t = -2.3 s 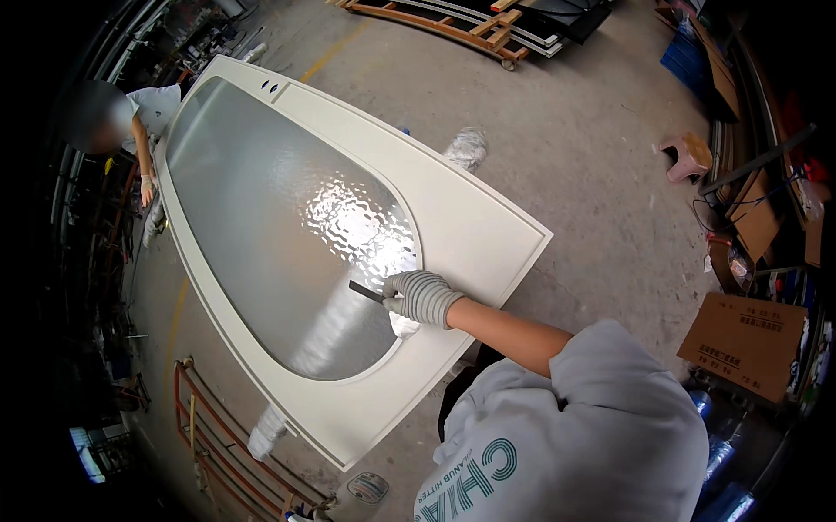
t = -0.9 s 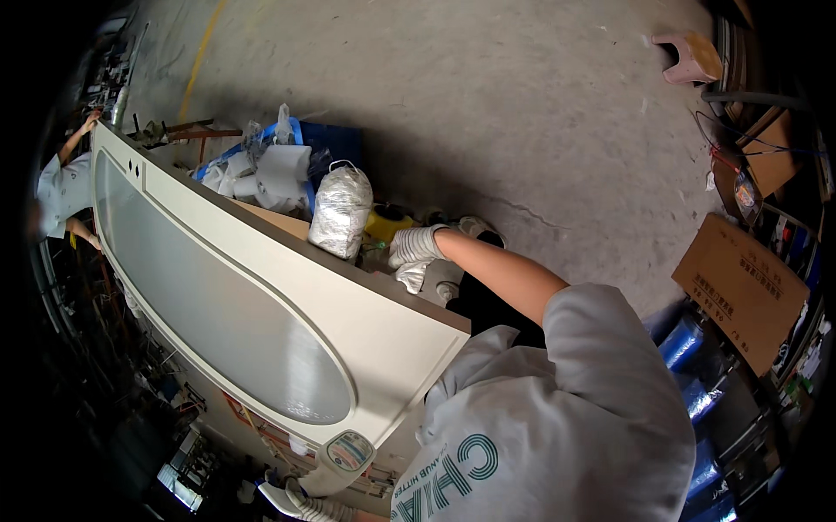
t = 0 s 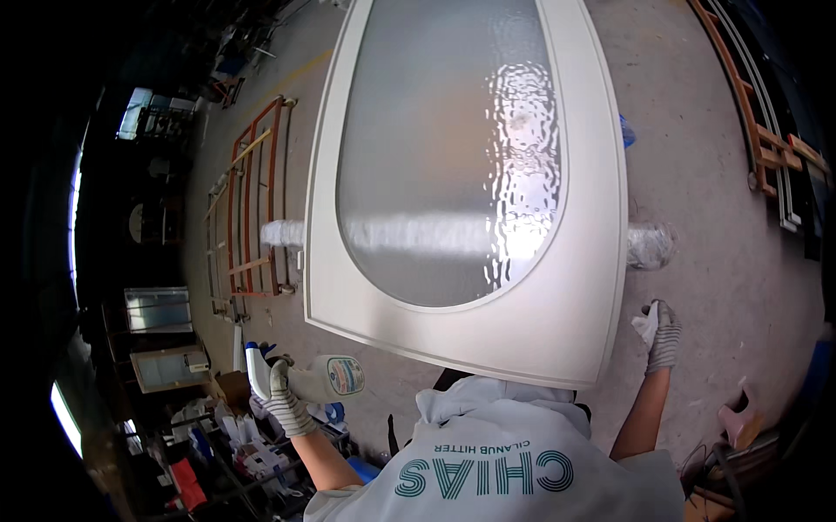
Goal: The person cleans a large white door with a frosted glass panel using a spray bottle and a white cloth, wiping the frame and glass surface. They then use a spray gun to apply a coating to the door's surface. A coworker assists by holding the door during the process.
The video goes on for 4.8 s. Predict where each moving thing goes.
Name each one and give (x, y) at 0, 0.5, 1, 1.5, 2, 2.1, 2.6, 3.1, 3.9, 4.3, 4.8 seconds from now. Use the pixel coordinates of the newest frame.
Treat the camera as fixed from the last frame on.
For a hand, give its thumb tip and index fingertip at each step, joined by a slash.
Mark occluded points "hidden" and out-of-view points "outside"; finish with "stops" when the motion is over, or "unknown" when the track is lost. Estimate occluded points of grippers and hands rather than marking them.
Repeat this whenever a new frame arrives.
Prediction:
white door with frosted glass panel: (451, 130) (451, 130) (451, 130) (451, 130) (446, 111) (440, 109) (345, 102) (291, 109) (229, 29) (564, 81) (637, 133)
spray bottle: (317, 378) (300, 319) (327, 257) (320, 254) stops
white cloth: (644, 326) (514, 328) (477, 352) (562, 361) (552, 345) (550, 342) (542, 330) (516, 385) hidden hidden hidden
left hand: (278, 362)/(256, 343) (300, 308)/(294, 309) (339, 244)/(336, 245) (357, 291)/(367, 290) (365, 318)/(377, 309) (364, 316)/(374, 307) (268, 324)/(277, 311) (203, 376)/(203, 361) (372, 303)/(375, 292) (486, 329)/(511, 337) (450, 316)/(481, 315)
right hand: (661, 300)/(650, 301) (519, 296)/(521, 299) (482, 329)/(490, 335) (581, 347)/(584, 350) (657, 343)/(648, 337) (655, 340)/(646, 330) (532, 344)/(531, 337) (497, 340)/(492, 331) unknown

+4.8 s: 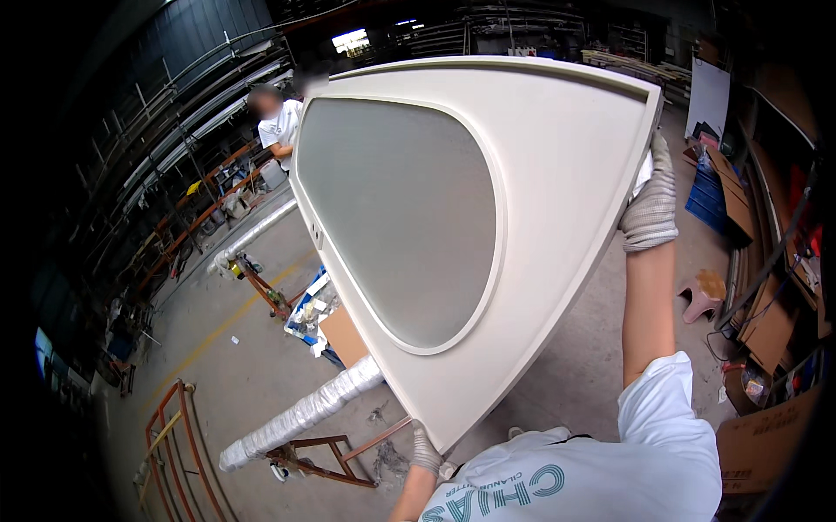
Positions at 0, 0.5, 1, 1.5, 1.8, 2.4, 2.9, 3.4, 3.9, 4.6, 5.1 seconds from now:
white door with frosted glass panel: (411, 215) (394, 261) (388, 274) (405, 275) (413, 257) (351, 302) stops
white cloth: (643, 174) hidden hidden hidden hidden hidden (580, 334) (450, 405) (410, 444) (569, 428) (697, 403)
left hand: (413, 418)/(436, 413) (372, 460)/(391, 456) (367, 451)/(360, 457) (578, 256)/(554, 293) (593, 259)/(578, 265) (546, 319)/(528, 315) (365, 396)/(367, 432) (353, 500)/(362, 505) (370, 464)/(365, 460) (560, 440)/(558, 437) (671, 398)/(665, 400)
right hand: (653, 135)/(631, 125) (606, 291)/(590, 281) (584, 316)/(569, 310) (586, 324)/(571, 320) (599, 334)/(583, 329) (608, 360)/(595, 367) (575, 326)/(575, 328) (454, 412)/(464, 397) (422, 433)/(423, 431) (580, 427)/(573, 422) (696, 407)/(687, 408)

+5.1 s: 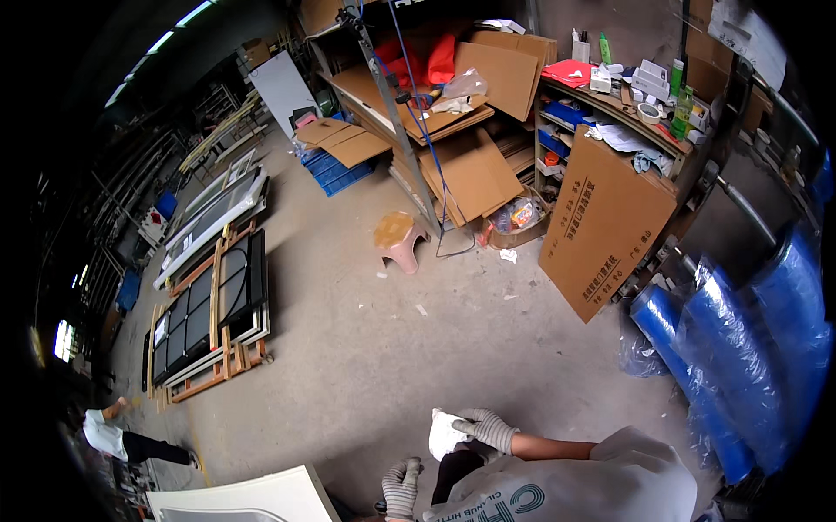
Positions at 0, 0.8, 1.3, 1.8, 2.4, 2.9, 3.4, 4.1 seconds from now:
white cloth: (445, 432) (479, 205) (439, 71) hidden hidden hidden hidden hidden
black spray gun with blue hose: (350, 23) (350, 23) (350, 23) (312, 13) (330, 335) (285, 390) (251, 448) outside
left hand: (417, 464)/(418, 465) (385, 242)/(384, 243) (376, 225)/(377, 231) (382, 280)/(385, 285) (304, 356)/(320, 347) (292, 428)/(303, 441) (335, 489)/(342, 512) outside
right hand: (453, 425)/(453, 424) (486, 208)/(489, 212) (408, 81)/(416, 72) (338, 36)/(339, 23) (345, 304)/(336, 315) (292, 376)/(293, 371) (253, 434)/(250, 421) outside

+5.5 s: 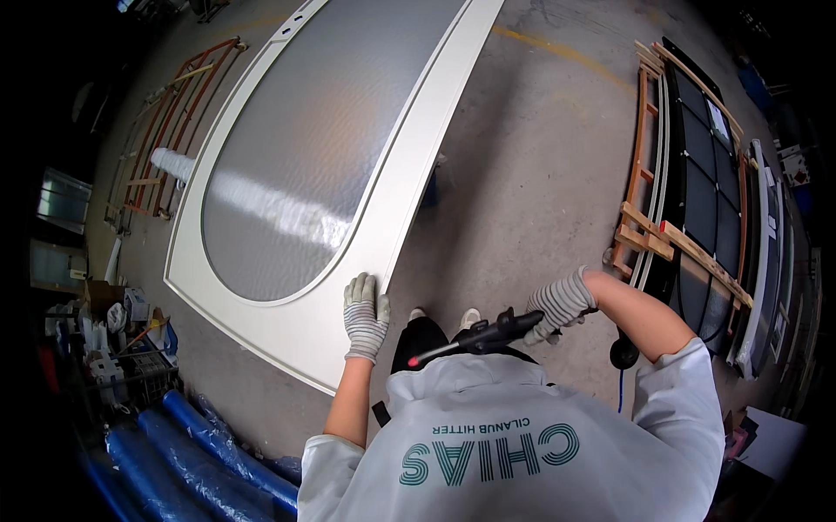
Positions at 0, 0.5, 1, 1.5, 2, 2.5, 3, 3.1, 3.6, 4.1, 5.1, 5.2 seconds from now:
black spray gun with blue hose: (496, 333) (532, 87) (547, 30) outside outside outside outside outside (587, 10) hidden hidden hidden
left hand: (384, 298)/(372, 277) (435, 182)/(424, 156) (476, 98)/(464, 76) (488, 45)/(477, 26) (505, 16)/(492, 1) (519, 1)/outside outside outside outside (537, 122)/(540, 132) (580, 242)/(585, 265) (583, 244)/(589, 268)
right hand: (519, 291)/(551, 293) (534, 112)/(560, 126) (554, 43)/(576, 54) outside/(575, 4) outside outside outside outside (594, 14)/(601, 19) (593, 56)/(596, 60) (534, 23)/(533, 26) (542, 28)/(542, 31)

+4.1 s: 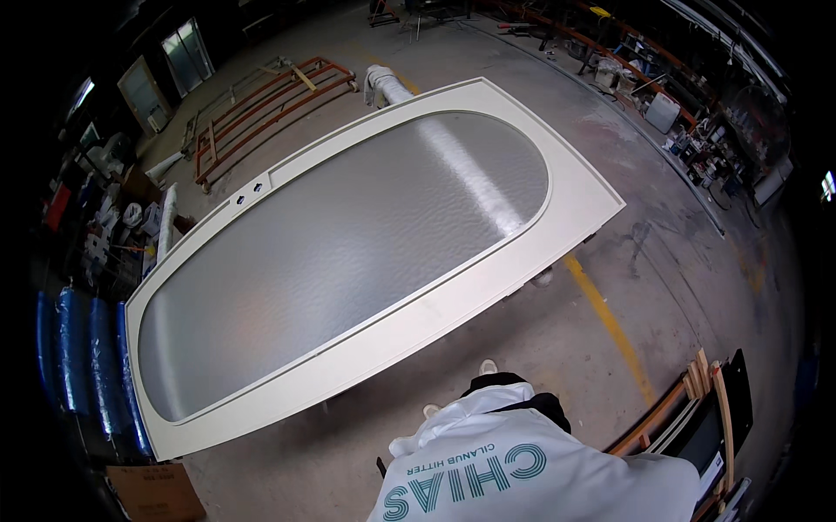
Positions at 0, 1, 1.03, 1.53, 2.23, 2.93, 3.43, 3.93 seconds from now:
black spray gun with blue hose: hidden hidden hidden outside (507, 332) (505, 163) (514, 140) (479, 138)
left hand: (381, 455)/(381, 460) outside outside outside (450, 408)/(443, 389) (387, 361)/(378, 352) (421, 293)/(393, 275) (417, 293)/(410, 296)
right hand: (559, 424)/(561, 427) (486, 368)/(491, 364) (499, 375)/(504, 372) (549, 368)/(553, 368) (493, 327)/(476, 331) (515, 148)/(489, 150) (527, 123)/(507, 133) (478, 118)/(473, 135)

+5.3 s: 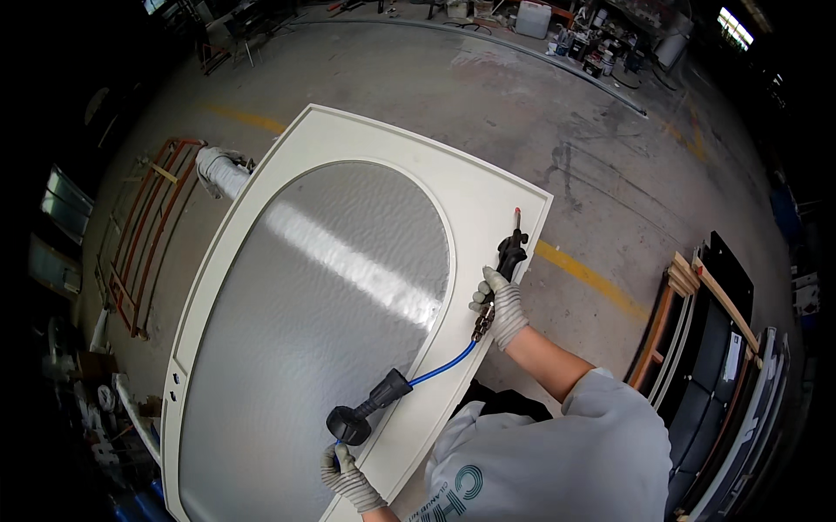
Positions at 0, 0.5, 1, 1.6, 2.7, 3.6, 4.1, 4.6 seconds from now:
black spray gun with blue hose: (508, 261) (388, 227) (226, 414) outside (193, 519) (201, 475) outside outside
left hand: (338, 445)/(342, 449) (353, 475)/(355, 478) outside outside outside outside outside outside
right hand: (482, 267)/(483, 279) (382, 240)/(371, 255) (216, 411)/(233, 425) outside outside (196, 478)/(208, 477) outside outside

